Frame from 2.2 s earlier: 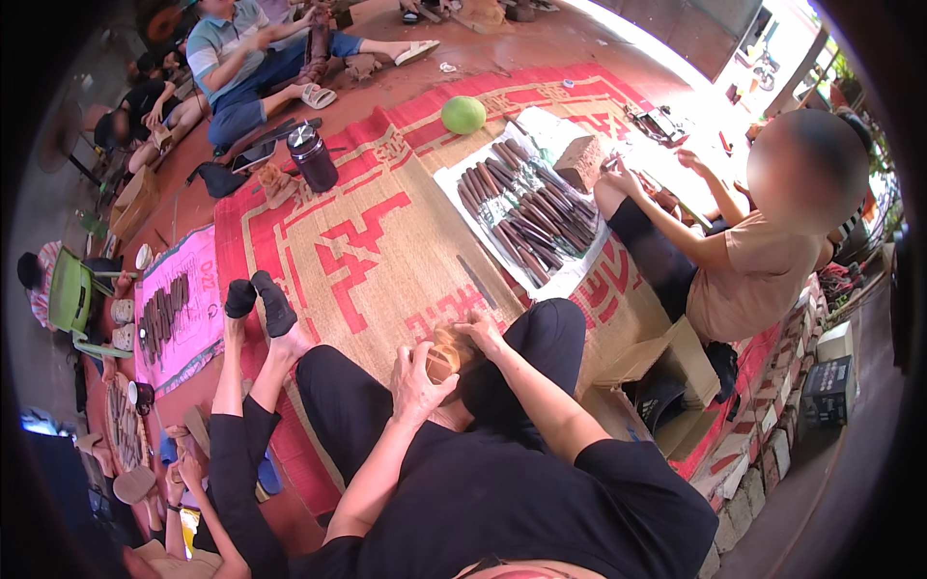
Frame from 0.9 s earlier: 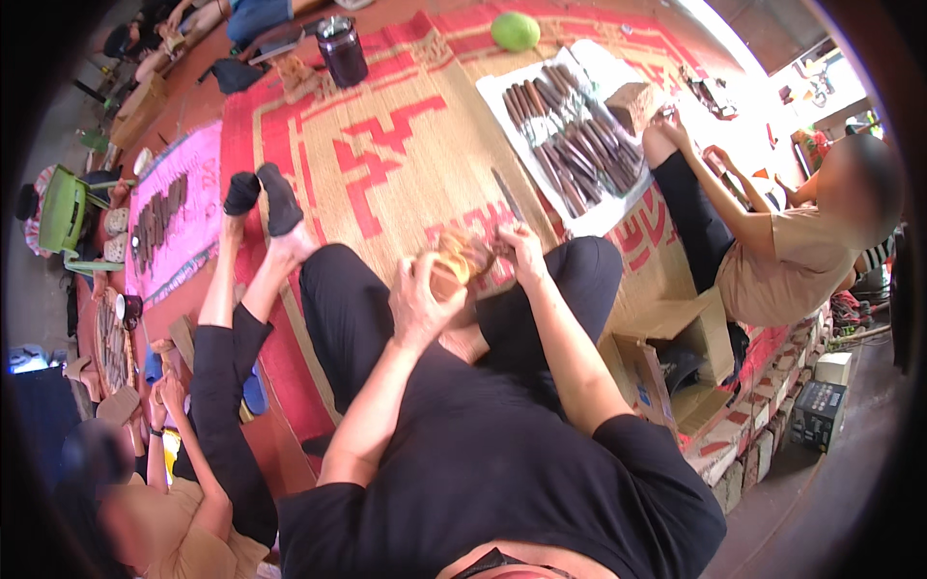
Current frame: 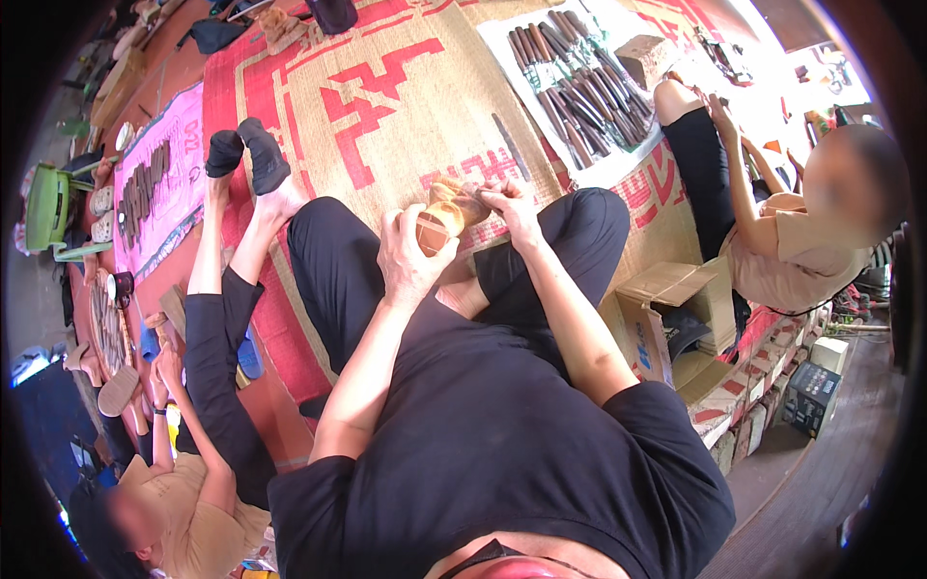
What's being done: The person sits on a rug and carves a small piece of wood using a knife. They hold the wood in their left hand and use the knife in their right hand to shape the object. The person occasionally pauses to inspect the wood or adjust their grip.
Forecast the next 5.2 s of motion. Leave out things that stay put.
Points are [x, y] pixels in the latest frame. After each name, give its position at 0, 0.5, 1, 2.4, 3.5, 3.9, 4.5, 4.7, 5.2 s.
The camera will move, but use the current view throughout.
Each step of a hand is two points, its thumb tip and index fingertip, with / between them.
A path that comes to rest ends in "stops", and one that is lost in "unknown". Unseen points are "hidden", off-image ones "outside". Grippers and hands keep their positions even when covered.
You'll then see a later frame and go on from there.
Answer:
left hand: [451, 239]/[423, 208] [463, 224]/[433, 193] [470, 225]/[443, 199] [464, 245]/[438, 209] [457, 243]/[428, 207] [452, 239]/[423, 208] [445, 228]/[411, 201] stops
right hand: [484, 192]/[495, 194] [466, 197]/[478, 193] [484, 180]/[493, 185] [460, 197]/[473, 194] [478, 186]/[490, 190] [478, 189]/[489, 193] [469, 195]/[481, 196] [469, 185]/[481, 190] [471, 186]/[486, 188]

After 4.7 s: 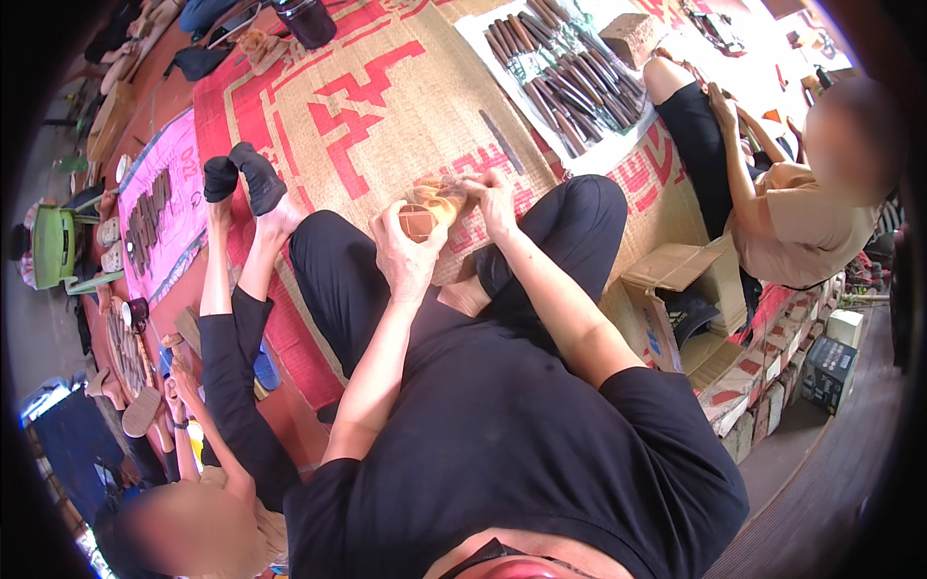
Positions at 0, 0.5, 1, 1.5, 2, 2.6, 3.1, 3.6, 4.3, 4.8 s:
small carved wooden figurine: [427, 211] [432, 217] [432, 222] [441, 221] [438, 225] [443, 221] [443, 220] [450, 217] stops
small carving knife: [468, 182] [476, 186] [477, 188] [484, 198] [460, 187] [461, 185] [464, 183] [477, 185] stops
left hand: [444, 227]/[404, 205] [446, 230]/[409, 206] [443, 241]/[410, 212] [446, 243]/[417, 213] [440, 250]/[410, 219] [446, 248]/[418, 217] [447, 246]/[418, 214] [460, 243]/[433, 210] [464, 244]/[436, 210] [467, 237]/[442, 204]
right hand: [464, 184]/[476, 188] [467, 184]/[482, 185] [473, 188]/[485, 187] [462, 204]/[473, 201] [448, 198]/[464, 195] [449, 190]/[464, 189] [453, 188]/[469, 186] [460, 186]/[471, 184] stops

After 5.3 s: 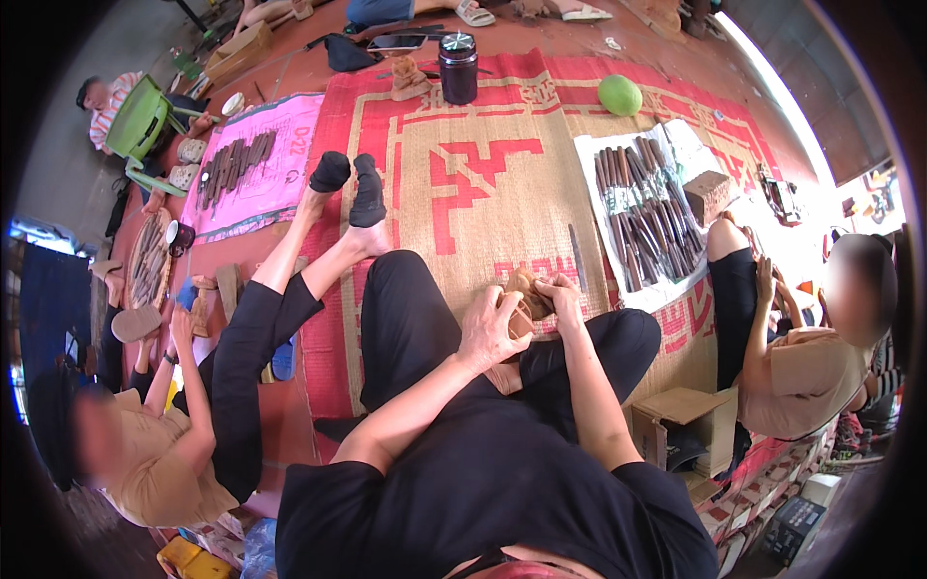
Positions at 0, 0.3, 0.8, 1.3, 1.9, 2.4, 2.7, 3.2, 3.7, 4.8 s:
right hand: [534, 281]/[548, 287] [529, 287]/[541, 291] [531, 289]/[543, 289] [540, 288]/[553, 293] [527, 299]/[540, 299] [531, 294]/[545, 296] [530, 300]/[542, 300] [533, 294]/[546, 296] stops

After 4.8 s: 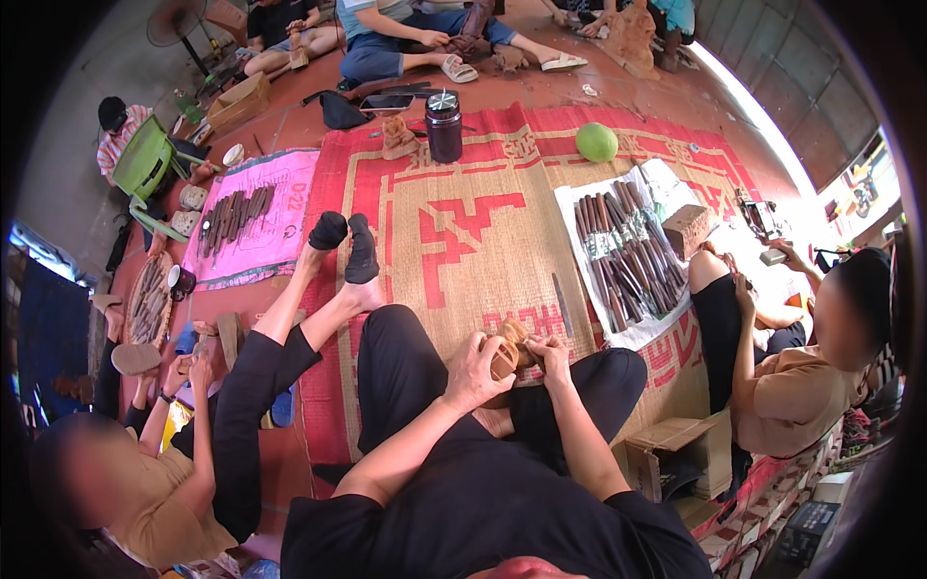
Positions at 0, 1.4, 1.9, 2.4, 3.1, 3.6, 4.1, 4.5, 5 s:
left hand: [511, 374]/[502, 342] [507, 365]/[492, 336] [503, 359]/[487, 331] [496, 355]/[481, 326] [507, 356]/[487, 328] [499, 358]/[478, 330] [504, 363]/[483, 333] stops

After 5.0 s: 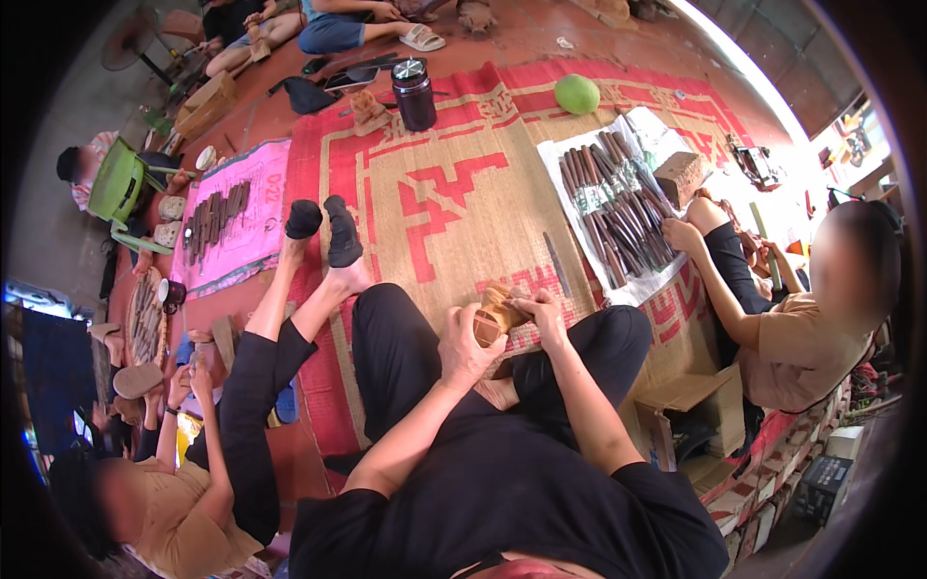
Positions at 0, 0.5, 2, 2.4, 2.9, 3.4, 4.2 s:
small carved wooden figurine: [492, 316] [494, 316] [504, 329] [505, 330] [506, 323] stops
left hand: [503, 339]/[480, 307] [505, 341]/[485, 307] [512, 356]/[499, 318] [510, 359]/[502, 322] [513, 346]/[500, 310] stops
right hand: [519, 301]/[530, 307] [517, 306]/[528, 311] [519, 300]/[532, 304] [518, 303]/[530, 307] [506, 293]/[513, 293] [512, 296]/[522, 297] [519, 288]/[528, 292]

